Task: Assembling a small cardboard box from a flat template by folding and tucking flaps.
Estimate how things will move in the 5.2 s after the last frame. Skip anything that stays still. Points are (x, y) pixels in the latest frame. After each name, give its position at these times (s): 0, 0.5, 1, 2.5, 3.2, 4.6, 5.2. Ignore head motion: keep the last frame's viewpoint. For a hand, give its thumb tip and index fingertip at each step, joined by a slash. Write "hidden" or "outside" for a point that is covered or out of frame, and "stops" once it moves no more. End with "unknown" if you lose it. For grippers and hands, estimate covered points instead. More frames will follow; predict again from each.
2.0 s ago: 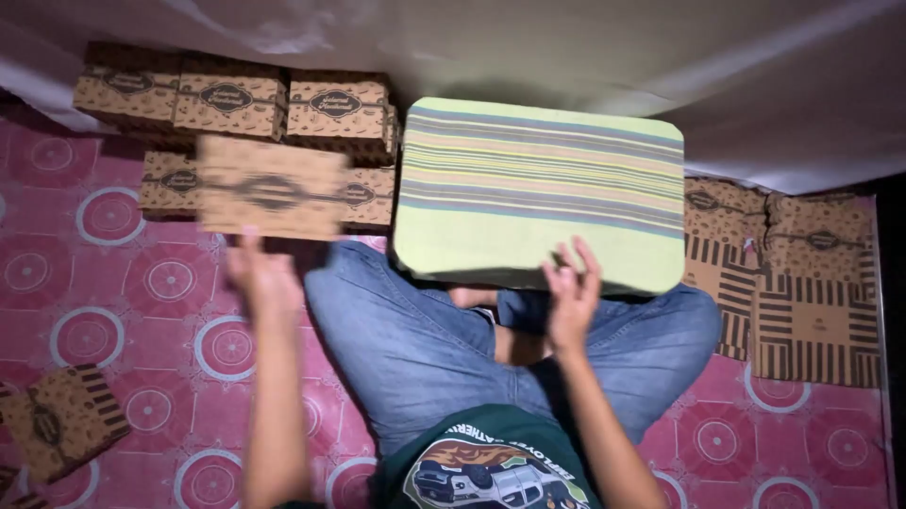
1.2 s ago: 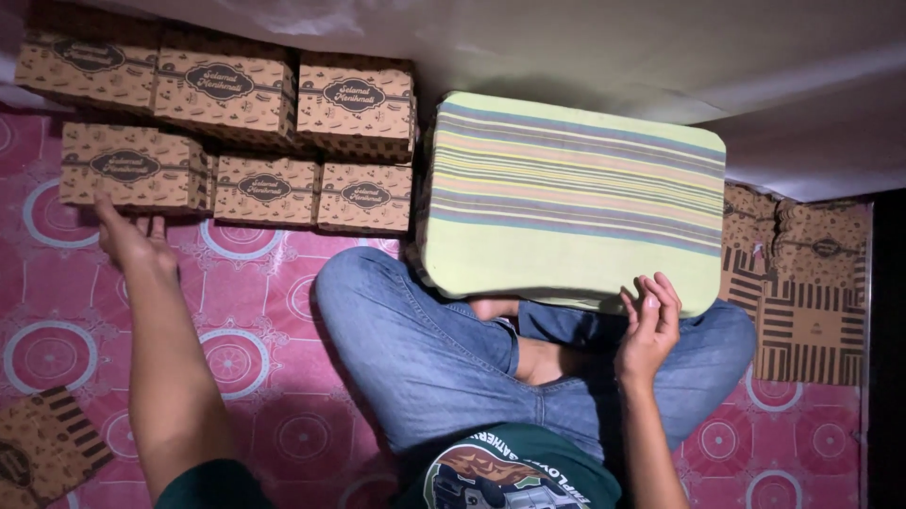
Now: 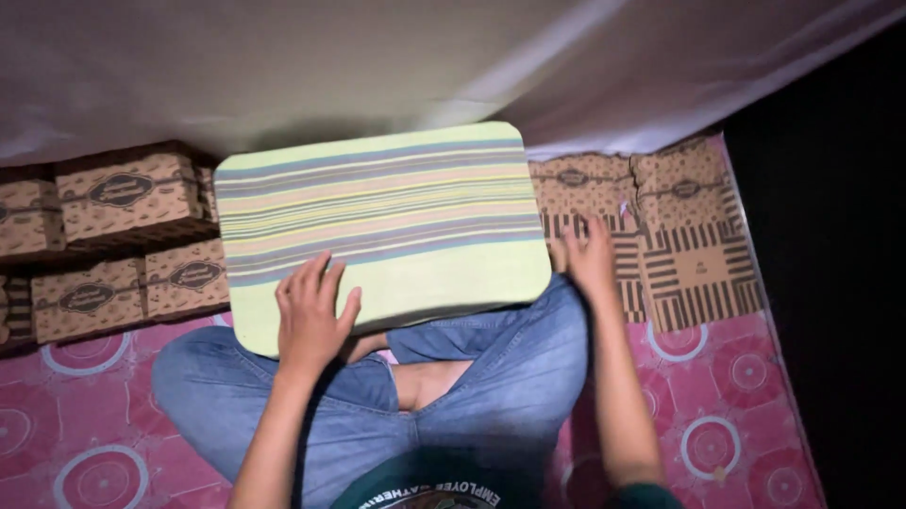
printed cardboard box template: (602, 219) (591, 231) (592, 229) (636, 223) (699, 191) (425, 251) (425, 249)
left hand: (359, 291)/(341, 266) (359, 292)/(342, 265) (362, 291)/(345, 266) (359, 295)/(342, 272) (360, 297)/(347, 274) (303, 294)/(298, 273) (306, 289)/(303, 269)
right hand: (566, 229)/(579, 214) (524, 214)/(547, 189) (527, 201)/(548, 172) (633, 224)/(624, 242) (689, 206)/(694, 208) (639, 198)/(664, 182) (651, 184)/(667, 170)

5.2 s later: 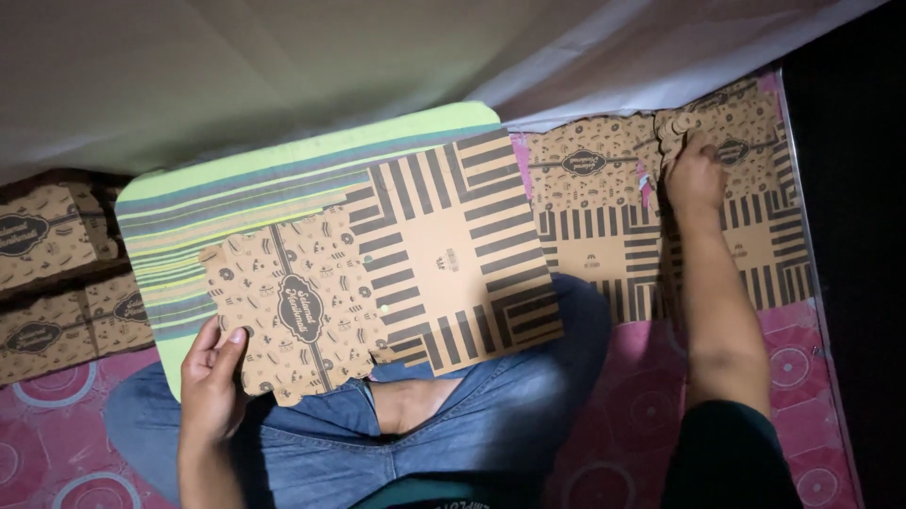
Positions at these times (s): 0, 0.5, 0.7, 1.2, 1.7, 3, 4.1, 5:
printed cardboard box template: (382, 273) (379, 275) (384, 272) (401, 277) (385, 288) (342, 282) (344, 285) (335, 279)
printed cardboard box template: (739, 198) (746, 189) (756, 191) (632, 211) (618, 260) stops
left hand: (238, 337)/(238, 307) (232, 344)/(231, 314) (237, 339)/(235, 308) (252, 334)/(243, 306) (236, 338)/(224, 311) (219, 316)/(179, 294) (380, 228)/(369, 185) (430, 280)/(393, 213)
right hand: (682, 155)/(704, 136) (716, 163)/(745, 123) (748, 150)/(777, 113) (570, 164)/(587, 148) (582, 223)/(595, 201) (454, 209)/(460, 186) (451, 236)/(461, 194) (451, 235)/(448, 208)

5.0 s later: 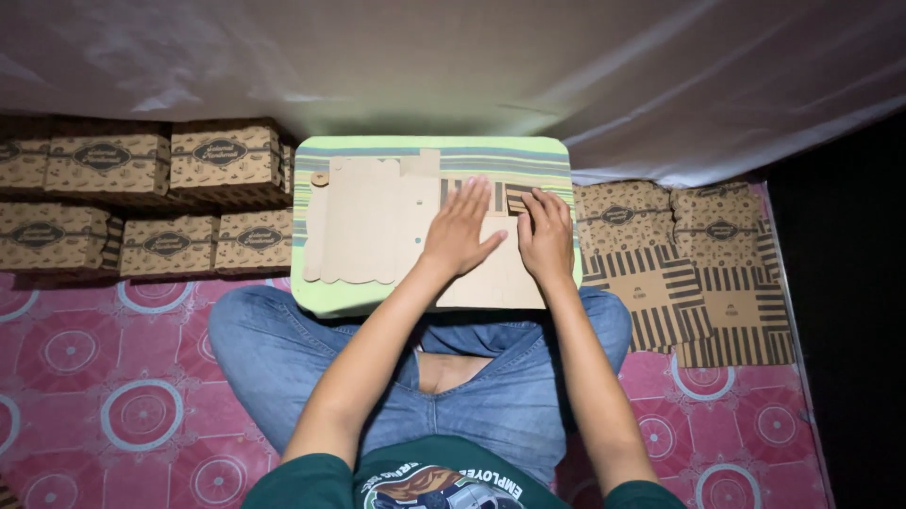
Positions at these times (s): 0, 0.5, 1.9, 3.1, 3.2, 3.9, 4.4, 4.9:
left hand: (508, 233)/(486, 189) (451, 196)/(422, 126) (388, 222)/(379, 190) (418, 264)/(423, 260) (419, 278)/(424, 266) (442, 267)/(424, 264) (441, 265)/(423, 263) (430, 270)/(425, 256)
right hand: (522, 214)/(523, 196) (523, 214)/(523, 195) (523, 218)/(523, 199) (525, 219)/(527, 202) (500, 253)/(506, 234) (453, 266)/(490, 219) (506, 275)/(527, 232) (528, 263)/(543, 237)

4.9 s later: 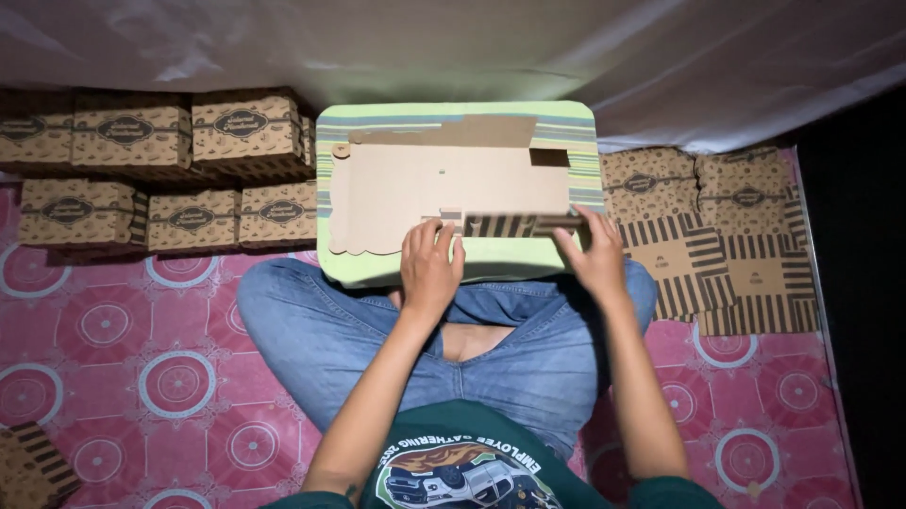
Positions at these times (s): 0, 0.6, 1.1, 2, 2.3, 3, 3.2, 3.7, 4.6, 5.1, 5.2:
printed cardboard box template: (453, 184) (451, 185) (453, 185) (451, 189) (469, 204) (487, 211) (482, 217) (453, 234) (449, 201) stops
left hand: (457, 240)/(452, 227) (395, 262)/(397, 229) (422, 236)/(403, 209) (353, 252)/(350, 242) (356, 218)/(356, 205) (411, 281)/(388, 257) (413, 304)/(402, 293) (419, 340)/(417, 330) (407, 242)/(400, 241) (394, 242)/(394, 249) (382, 242)/(385, 255)
right hand: (556, 234)/(572, 207) (558, 236)/(579, 198) (560, 237)/(575, 206) (552, 244)/(551, 237) (543, 301)/(539, 294) (427, 325)/(416, 311) (460, 334)/(458, 324) (500, 335)/(493, 327) (512, 252)/(517, 246) (391, 296)/(399, 281) (393, 290)/(399, 279)

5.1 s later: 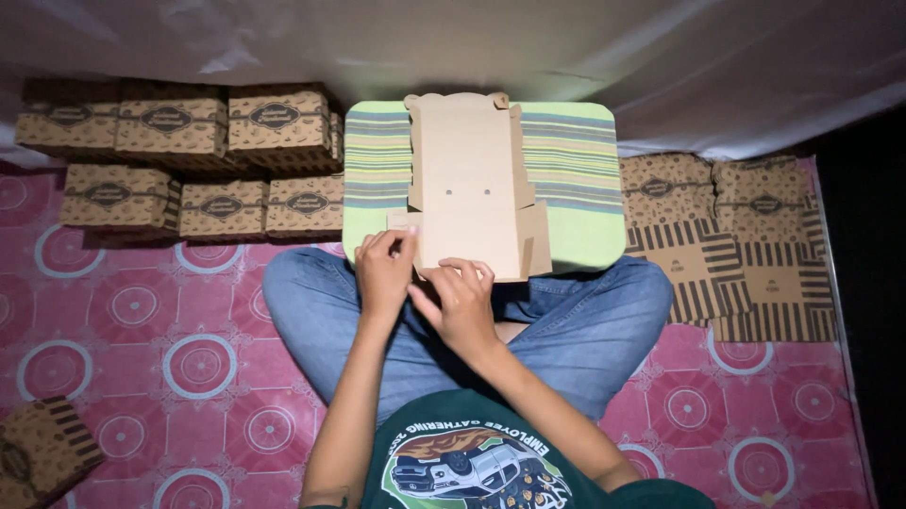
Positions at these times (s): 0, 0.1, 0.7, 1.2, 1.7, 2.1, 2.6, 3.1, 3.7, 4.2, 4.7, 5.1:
printed cardboard box template: (469, 195) (468, 197) (471, 195) (470, 195) (471, 195) (473, 196) (474, 192) (457, 191) (443, 188) (442, 188) (450, 186) (457, 191)
left hand: (413, 235)/(413, 242) (402, 234)/(404, 248) (408, 263)/(400, 248) (434, 276)/(417, 255) (427, 273)/(423, 260) (429, 280)/(429, 266) (439, 282)/(431, 269) (399, 263)/(395, 253) (479, 270)/(477, 251) (480, 270)/(480, 252) (492, 276)/(491, 257) (521, 285)/(521, 263)
right hand: (409, 288)/(419, 273) (411, 282)/(418, 272) (430, 271)/(430, 264) (436, 286)/(437, 273) (435, 285)/(434, 274) (449, 282)/(446, 277) (453, 280)/(448, 273) (530, 264)/(529, 261) (497, 267)/(509, 249) (487, 260)/(500, 249) (500, 265)/(498, 261) (525, 260)/(518, 254)

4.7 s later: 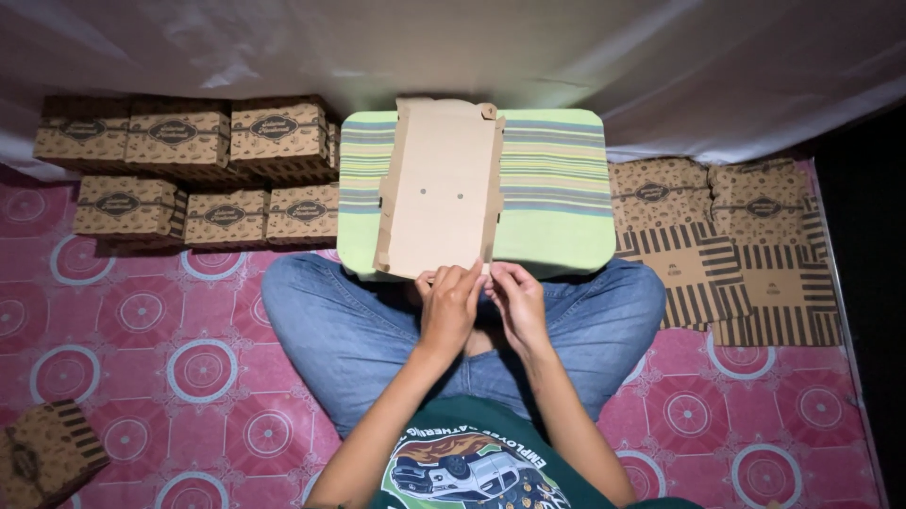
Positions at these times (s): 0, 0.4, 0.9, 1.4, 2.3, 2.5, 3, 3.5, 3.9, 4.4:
printed cardboard box template: (442, 194) (448, 199) (454, 203) (453, 201) (456, 207) (457, 207) (459, 220) (463, 220) (459, 224) (460, 227)
left hand: (485, 280)/(483, 262) (512, 289)/(512, 267) (426, 244)/(396, 215) (415, 247)/(407, 197) (423, 234)/(421, 201) (427, 230)/(425, 187) (449, 221)/(451, 207) (467, 215)/(468, 216) (422, 220)/(420, 216) (427, 254)/(421, 214)
right hand: (493, 270)/(491, 266) (517, 264)/(511, 259) (502, 230)/(525, 207) (503, 238)/(504, 188) (494, 227)/(508, 204) (496, 222)/(504, 180) (501, 218)/(499, 205) stops

